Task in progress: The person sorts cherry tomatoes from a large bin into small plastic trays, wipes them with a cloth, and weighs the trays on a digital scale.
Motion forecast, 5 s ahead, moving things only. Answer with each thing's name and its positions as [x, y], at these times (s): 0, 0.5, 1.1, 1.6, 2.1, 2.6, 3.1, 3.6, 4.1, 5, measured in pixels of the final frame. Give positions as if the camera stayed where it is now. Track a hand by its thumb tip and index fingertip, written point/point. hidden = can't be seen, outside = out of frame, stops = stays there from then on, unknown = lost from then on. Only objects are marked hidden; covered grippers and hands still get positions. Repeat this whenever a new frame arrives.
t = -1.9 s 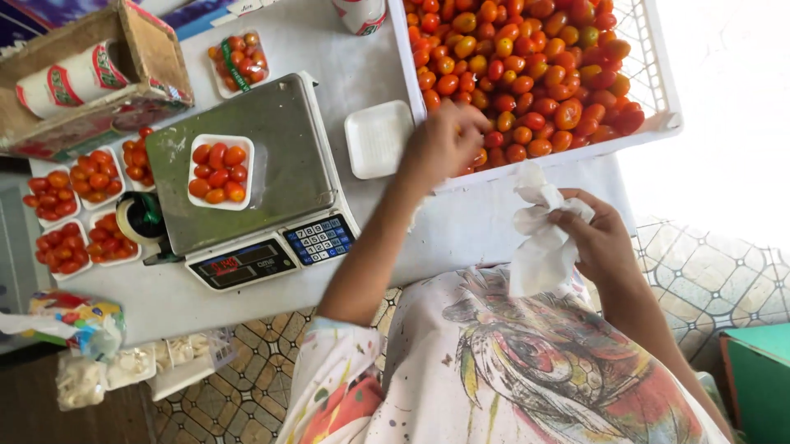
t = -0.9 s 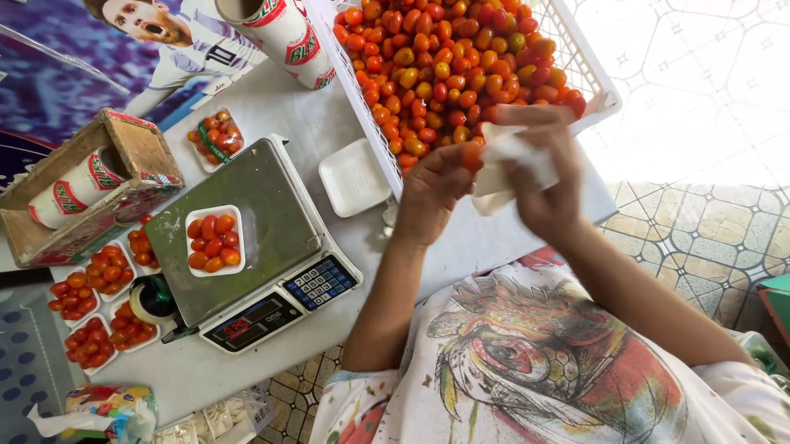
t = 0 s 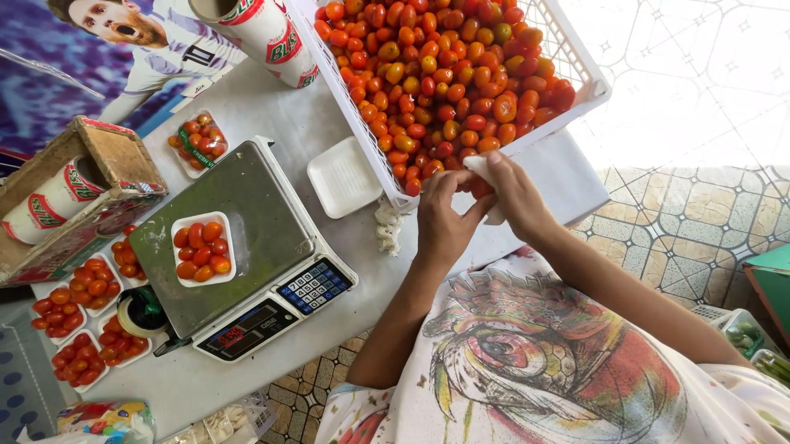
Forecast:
white wiping tissue: [483, 173] [512, 223] [500, 200] [501, 191] [519, 234] [498, 203] [522, 205] [526, 153] [501, 159] [499, 167]
red cherry tomato: [480, 187] [491, 202] [493, 202] [477, 197] [500, 208] [434, 157] [435, 156] [437, 154] [456, 181] [456, 177]
red-orange cherry tomato: hidden hidden hidden hidden hidden hidden hidden [466, 145] [492, 171] [485, 164]
left hand: [491, 198]/[477, 178] [486, 208]/[491, 191] [500, 216]/[481, 192] [485, 208]/[475, 184] [506, 219]/[501, 195] [432, 155]/[431, 142] [454, 113]/[441, 106] [467, 164]/[462, 127] [495, 181]/[491, 151] [481, 173]/[478, 146]
right hand: [488, 149]/[469, 174] [481, 171]/[472, 200] [493, 170]/[476, 185] [491, 176]/[472, 177] [507, 173]/[484, 231] [501, 173]/[480, 220] [526, 166]/[497, 205] [511, 152]/[498, 119] [490, 133]/[472, 131] [494, 135]/[471, 116]

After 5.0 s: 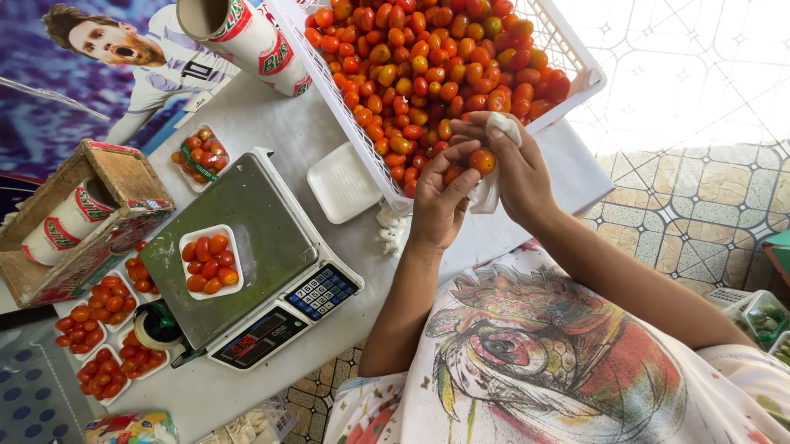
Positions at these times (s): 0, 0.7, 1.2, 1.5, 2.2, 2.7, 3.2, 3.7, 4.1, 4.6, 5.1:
white wiping tissue: [494, 163] [484, 176] [484, 171] [466, 187] [466, 186] [492, 201] [484, 194] [500, 201] [450, 176] [463, 178] [475, 188]
red cherry tomato: [453, 175] [439, 177] [440, 192] [432, 194] [429, 195] [435, 205] [434, 200] [434, 202] [449, 208] hidden hidden
red-orange cherry tomato: [481, 160] [461, 158] [470, 173] [465, 173] [451, 174] [464, 175] [460, 172] [468, 171] [466, 172] stops
left hand: [477, 170]/[473, 143] [461, 173]/[451, 143] [478, 187]/[464, 158] [461, 185]/[453, 166] [464, 181]/[443, 154] [468, 187]/[455, 165] [462, 182]/[443, 156] [461, 183]/[454, 164] [438, 173]/[448, 166] [450, 176]/[451, 174] [457, 181]/[458, 165]
right hand: [486, 131]/[462, 114] [483, 139]/[461, 118] [468, 143]/[451, 144] [457, 167]/[442, 145] [461, 155]/[443, 141] [465, 157]/[468, 188] [472, 151]/[460, 168] [474, 148]/[464, 172] [451, 176]/[439, 141] [462, 164]/[447, 138] [476, 148]/[449, 135]

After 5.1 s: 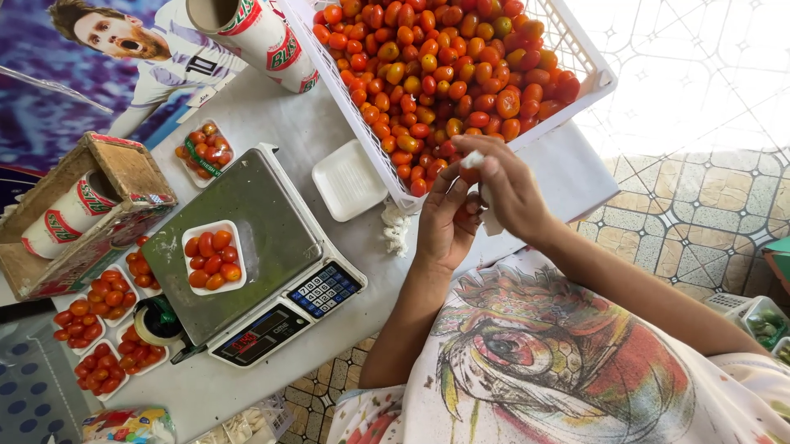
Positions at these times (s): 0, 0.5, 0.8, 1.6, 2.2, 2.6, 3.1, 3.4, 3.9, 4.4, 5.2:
white wiping tissue: [483, 190] [485, 198] [492, 200] [522, 217] [545, 211] [554, 206] [554, 212] [553, 211] [541, 201] [544, 208] [544, 201]
red cherry tomato: hidden hidden [447, 210] hidden hidden hidden hidden hidden [312, 220] [223, 247] [221, 253]
red-orange cherry tomato: [469, 174] [469, 176] [484, 185] [396, 181] [305, 201] [214, 241] [215, 239] [214, 243] [211, 250] stops
left hand: [464, 182]/[465, 167] [462, 184]/[463, 165] [476, 196]/[472, 175] [401, 193]/[393, 176] [305, 213]/[299, 200] [214, 253]/[207, 247] [211, 240]/[202, 245] [187, 265]/[193, 261] [321, 223]/[307, 211] [234, 246]/[213, 245] [324, 206]/[308, 202]
right hand: [485, 149]/[458, 136] [476, 155]/[449, 149] [477, 150]/[461, 165] [501, 197]/[493, 203] [525, 181]/[515, 188] [534, 175]/[525, 183] [534, 178]/[525, 186] [534, 176]/[523, 182] [520, 171]/[511, 177] stops

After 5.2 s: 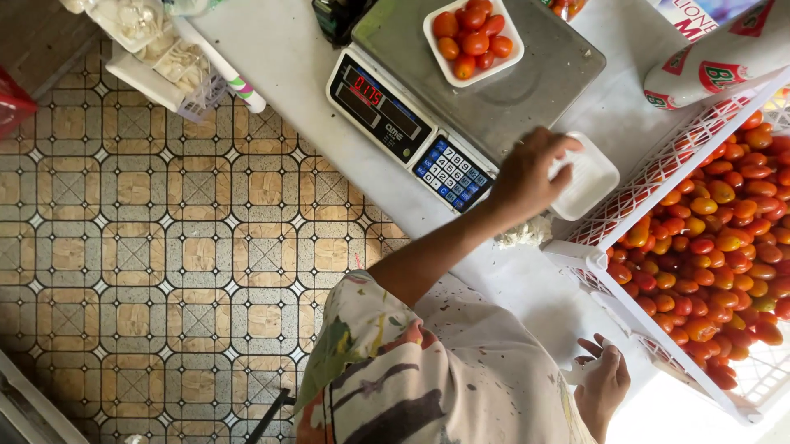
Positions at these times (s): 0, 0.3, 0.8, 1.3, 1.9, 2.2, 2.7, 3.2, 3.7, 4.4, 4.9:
white wiping tissue: [585, 371] [583, 372] [600, 357] [586, 368] [601, 386] [643, 404] [708, 323] [681, 314] [671, 344] [637, 342] [692, 354]
red-orange cherry tomato: hidden hidden hidden hidden hidden [722, 260] [710, 277] [697, 295] [683, 314] [648, 317] [667, 325]
left hand: [565, 165]/[574, 148] [588, 202]/[599, 190] [619, 259]/[636, 253] [644, 213]/[661, 214] [646, 205]/[641, 205] [709, 259]/[731, 254] [671, 317]/[678, 309] [663, 317]/[674, 310] [664, 323]/[673, 300] [641, 319]/[660, 302] [630, 318]/[652, 301]
right hand: [611, 349]/[593, 338] [610, 352]/[593, 340] [599, 361]/[624, 346] [596, 363]/[597, 355] [616, 388]/[617, 373] [666, 400]/[667, 391] [710, 319]/[724, 299] [685, 312]/[679, 301] [730, 347]/[709, 307] [693, 326]/[666, 303] [720, 350]/[723, 323]

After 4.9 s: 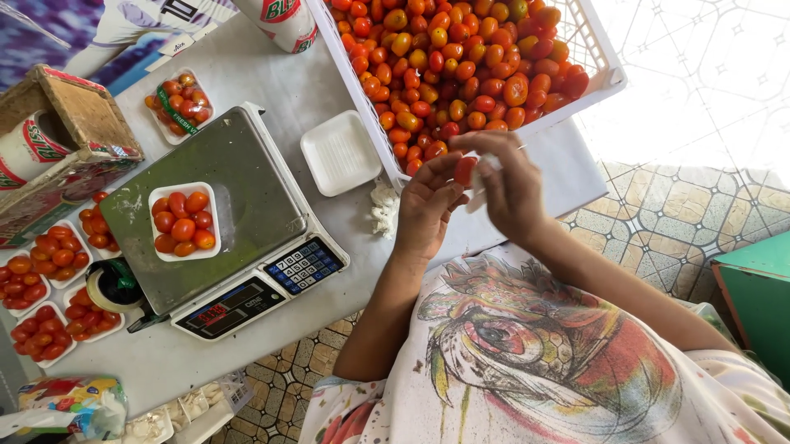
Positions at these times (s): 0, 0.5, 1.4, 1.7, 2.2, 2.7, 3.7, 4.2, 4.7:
white wiping tissue: [481, 181] [483, 193] [481, 217] [492, 212] [513, 207] [516, 203] [486, 162] [492, 160] [481, 172]
red-orange cherry tomato: [465, 170] [480, 196] [467, 199] [394, 155] [400, 129] [406, 105] [450, 186] [446, 183] [432, 183]
yellow-orange cherry tomato: hidden hidden hidden hidden hidden [432, 96] [464, 139] [483, 164] [467, 156]
left hand: [461, 185]/[456, 154] [483, 200]/[492, 187] [476, 211]/[461, 186] [419, 162]/[401, 141] [401, 124]/[406, 114] [432, 109]/[426, 89] [488, 172]/[475, 155] [488, 173]/[475, 154] [475, 171]/[460, 138]
right hand: [480, 161]/[464, 137] [469, 156]/[445, 164] [471, 178]/[476, 227] [488, 172]/[462, 205] [513, 171]/[478, 195] [520, 167]/[488, 203] [468, 124]/[455, 131] [472, 129]/[459, 138] [486, 147]/[454, 121]

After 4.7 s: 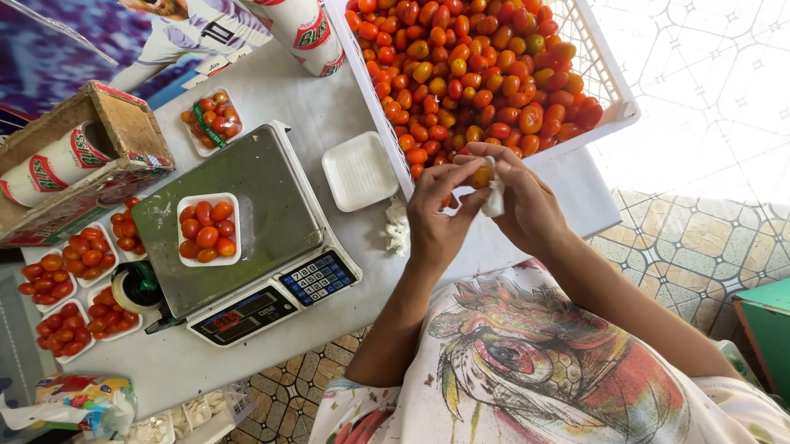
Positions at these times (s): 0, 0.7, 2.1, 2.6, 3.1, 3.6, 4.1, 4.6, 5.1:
white wiping tissue: [494, 192] [466, 204] [505, 205] [564, 154] [487, 149] [494, 155] [513, 142] [478, 172] [493, 200]
red-orange cherry tomato: [446, 201] [435, 212] hidden [464, 151] [464, 169] [464, 187] [463, 205] hidden hidden
yellow-orange cherry tomato: [480, 176] hidden [480, 126] hidden hidden hidden hidden [460, 199] [476, 226]
dark red cherry tomato: hidden hidden hidden [504, 108] [497, 126] [489, 147] [488, 162] [495, 191] [501, 217]
left hand: [488, 191]/[474, 159] [465, 202]/[459, 183] [501, 129]/[500, 114] [496, 116]/[500, 107] [487, 159]/[489, 151] [479, 156]/[488, 146] [481, 165]/[492, 151] [481, 192]/[477, 175] [506, 222]/[502, 207]
right hand: [498, 170]/[469, 144] [476, 188]/[453, 164] [508, 187]/[489, 182] [575, 147]/[564, 126] [487, 128]/[476, 118] [507, 137]/[495, 110] [510, 114]/[485, 120] [478, 156]/[465, 159] [486, 184]/[477, 194]

